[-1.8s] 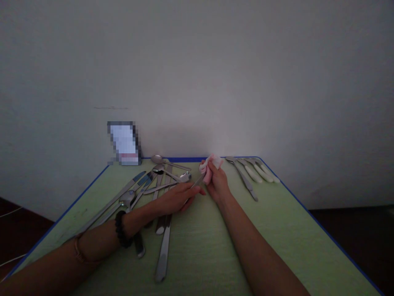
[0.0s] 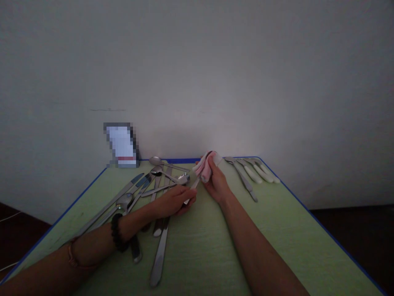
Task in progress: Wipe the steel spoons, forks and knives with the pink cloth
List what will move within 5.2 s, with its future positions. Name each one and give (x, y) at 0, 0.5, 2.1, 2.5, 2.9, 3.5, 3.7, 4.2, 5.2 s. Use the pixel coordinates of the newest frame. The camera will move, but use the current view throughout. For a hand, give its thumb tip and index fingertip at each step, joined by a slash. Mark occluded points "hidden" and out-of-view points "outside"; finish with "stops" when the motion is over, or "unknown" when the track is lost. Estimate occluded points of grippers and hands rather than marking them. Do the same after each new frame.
left hand: (199, 190)/(189, 205) (201, 187)/(191, 206) (199, 196)/(186, 212) stops
right hand: (209, 155)/(202, 157) (204, 158)/(198, 162) (202, 156)/(197, 163) (202, 155)/(197, 166) (201, 155)/(196, 167) (201, 155)/(197, 167) (201, 155)/(197, 168) (202, 155)/(198, 167) (199, 156)/(199, 155)

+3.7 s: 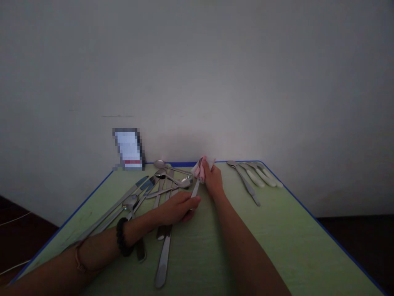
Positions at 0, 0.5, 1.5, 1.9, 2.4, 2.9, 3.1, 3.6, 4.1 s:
pink cloth: (201, 169) (202, 168) (201, 166) (210, 168) (195, 176) (209, 169) (211, 168) (200, 172) (201, 172)
long steel spoon: (196, 187) (197, 186) (197, 180) (200, 182) (195, 174) (204, 179) (207, 177) (201, 172) (201, 171)
left hand: (201, 197)/(189, 213) (200, 198)/(188, 214) (199, 195)/(189, 212) (199, 189)/(191, 207) (200, 191)/(190, 210) (200, 191)/(192, 208) (198, 186)/(196, 205) (199, 187)/(198, 202) (200, 189)/(200, 204)
right hand: (203, 159)/(200, 171) (204, 159)/(200, 170) (201, 160)/(202, 158) (209, 159)/(214, 158) (194, 168)/(193, 173) (212, 156)/(209, 159) (216, 154)/(212, 158) (203, 159)/(196, 166) (203, 159)/(196, 163)

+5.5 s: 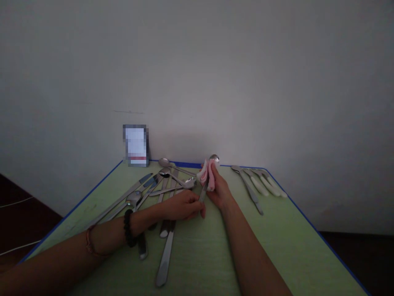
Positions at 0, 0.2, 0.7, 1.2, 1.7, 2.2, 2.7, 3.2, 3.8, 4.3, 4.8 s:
pink cloth: (207, 174) (207, 175) (209, 173) (209, 174) (204, 177) (204, 177) (205, 176) (204, 177) (204, 175) (215, 172) (204, 174)
long steel spoon: (205, 185) (205, 185) (206, 184) (207, 182) (204, 177) (205, 174) (206, 174) (205, 173) (204, 176) (210, 182) (203, 174)
left hand: (202, 205)/(201, 219) (202, 206)/(201, 219) (202, 205)/(201, 218) (203, 205)/(200, 216) (206, 200)/(199, 211) (208, 191)/(202, 206) (206, 189)/(203, 205) (209, 192)/(198, 210) (208, 194)/(199, 208) (209, 194)/(205, 207) (203, 183)/(200, 196)
right hand: (211, 161)/(203, 163) (210, 161)/(203, 164) (213, 160)/(205, 163) (212, 161)/(203, 164) (206, 164)/(197, 171) (207, 164)/(197, 172) (210, 163)/(195, 172) (208, 163)/(198, 171) (208, 163)/(199, 169) (223, 158)/(216, 160) (208, 163)/(201, 169)

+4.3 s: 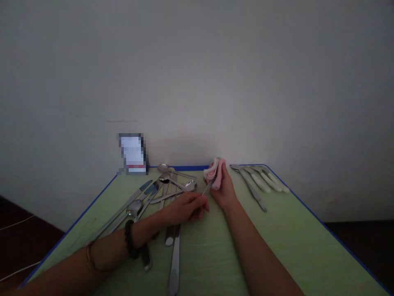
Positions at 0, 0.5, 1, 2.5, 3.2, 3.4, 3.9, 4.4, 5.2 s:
pink cloth: (215, 173) (203, 176) (211, 175) (203, 176) stops
long steel spoon: (210, 184) (202, 177) (208, 184) (205, 172) stops
left hand: (210, 197)/(207, 210) (203, 186)/(201, 199) (207, 192)/(202, 208) (200, 182)/(196, 198) (201, 184)/(198, 200) stops
right hand: (221, 158)/(214, 161) (206, 165)/(200, 171) (213, 160)/(207, 165) (206, 165)/(197, 170) (203, 169)/(197, 173) (205, 166)/(198, 171) (205, 167)/(196, 174) stops

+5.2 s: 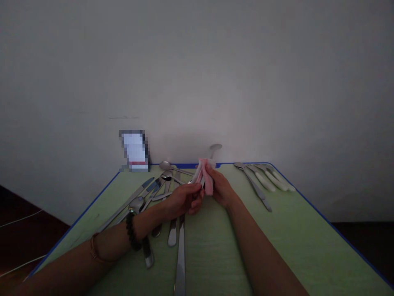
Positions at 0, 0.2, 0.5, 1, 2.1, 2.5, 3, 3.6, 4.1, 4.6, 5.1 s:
pink cloth: (205, 175) (205, 175) (206, 175) (205, 176) (205, 176) (205, 176) (206, 176) (210, 171) (210, 171) (206, 175) (214, 171)
long steel spoon: (205, 171) (205, 171) (206, 171) (205, 172) (204, 175) (204, 176) (204, 176) (207, 183) (205, 177) stops
left hand: (204, 184)/(201, 196) (204, 184)/(201, 196) (204, 184)/(201, 196) (204, 184)/(202, 197) (202, 188)/(198, 198) (204, 184)/(197, 198) (205, 186)/(199, 200) (206, 192)/(206, 200) (203, 183)/(193, 196) (211, 193)/(196, 213) (209, 192)/(198, 208)
right hand: (206, 164)/(199, 173) (206, 164)/(199, 174) (206, 164)/(199, 173) (206, 164)/(198, 172) (204, 164)/(198, 174) (204, 164)/(198, 172) (205, 163)/(198, 172) (214, 158)/(205, 162) (215, 157)/(208, 159) (209, 160)/(201, 164) (218, 158)/(213, 161)

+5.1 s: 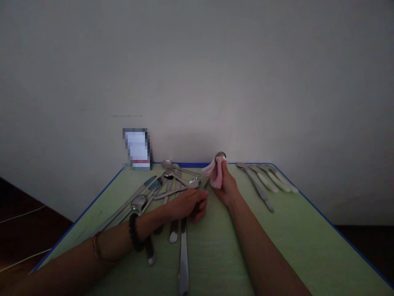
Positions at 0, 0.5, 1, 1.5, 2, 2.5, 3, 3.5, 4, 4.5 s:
pink cloth: (215, 171) (208, 169) (215, 170) (219, 168) (207, 175) (224, 168) (211, 174) (226, 168) (221, 168) (215, 170)
left hand: (211, 191)/(200, 207) (211, 189)/(200, 205) (210, 196)/(198, 211) (210, 196)/(196, 212) (210, 193)/(197, 206) (210, 191)/(204, 209) (212, 189)/(199, 204) (209, 186)/(212, 194) stops
right hand: (220, 158)/(215, 161) (213, 162)/(210, 161) (214, 161)/(212, 163) (221, 160)/(219, 159) (209, 164)/(203, 167) (225, 159)/(225, 157) (212, 162)/(208, 166) (231, 158)/(230, 155) (225, 156)/(218, 158) (217, 157)/(208, 164)

